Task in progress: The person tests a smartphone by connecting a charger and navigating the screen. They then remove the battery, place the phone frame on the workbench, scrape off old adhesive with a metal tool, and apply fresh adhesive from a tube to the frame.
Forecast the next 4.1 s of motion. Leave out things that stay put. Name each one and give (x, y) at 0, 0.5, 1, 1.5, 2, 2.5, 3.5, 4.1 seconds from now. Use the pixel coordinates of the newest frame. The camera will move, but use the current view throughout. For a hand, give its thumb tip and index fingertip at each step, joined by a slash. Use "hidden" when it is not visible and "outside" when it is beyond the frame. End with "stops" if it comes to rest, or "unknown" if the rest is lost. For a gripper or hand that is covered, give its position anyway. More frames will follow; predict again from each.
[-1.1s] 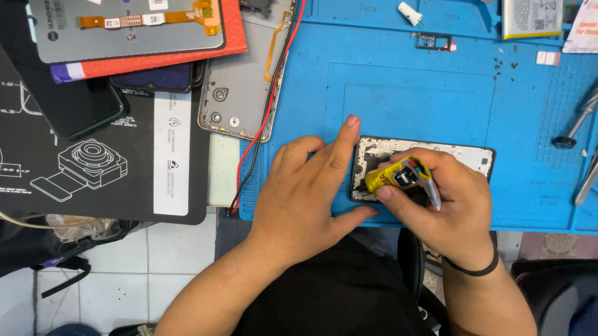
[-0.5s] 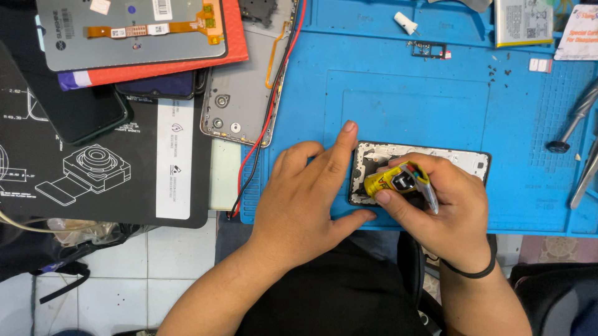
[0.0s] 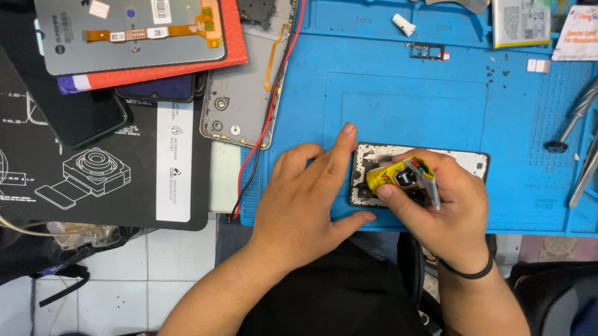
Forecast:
yellow adhesive tube: (404, 176) (418, 166) (425, 140) (413, 149) (414, 149) (414, 149) (416, 149) (472, 129)
right hand: (382, 185)/(399, 157) (400, 170)/(417, 146) (399, 149)/(420, 122) (389, 159)/(410, 134) (389, 159)/(414, 134) (390, 156)/(415, 132) (390, 156)/(417, 132) (455, 130)/(464, 109)

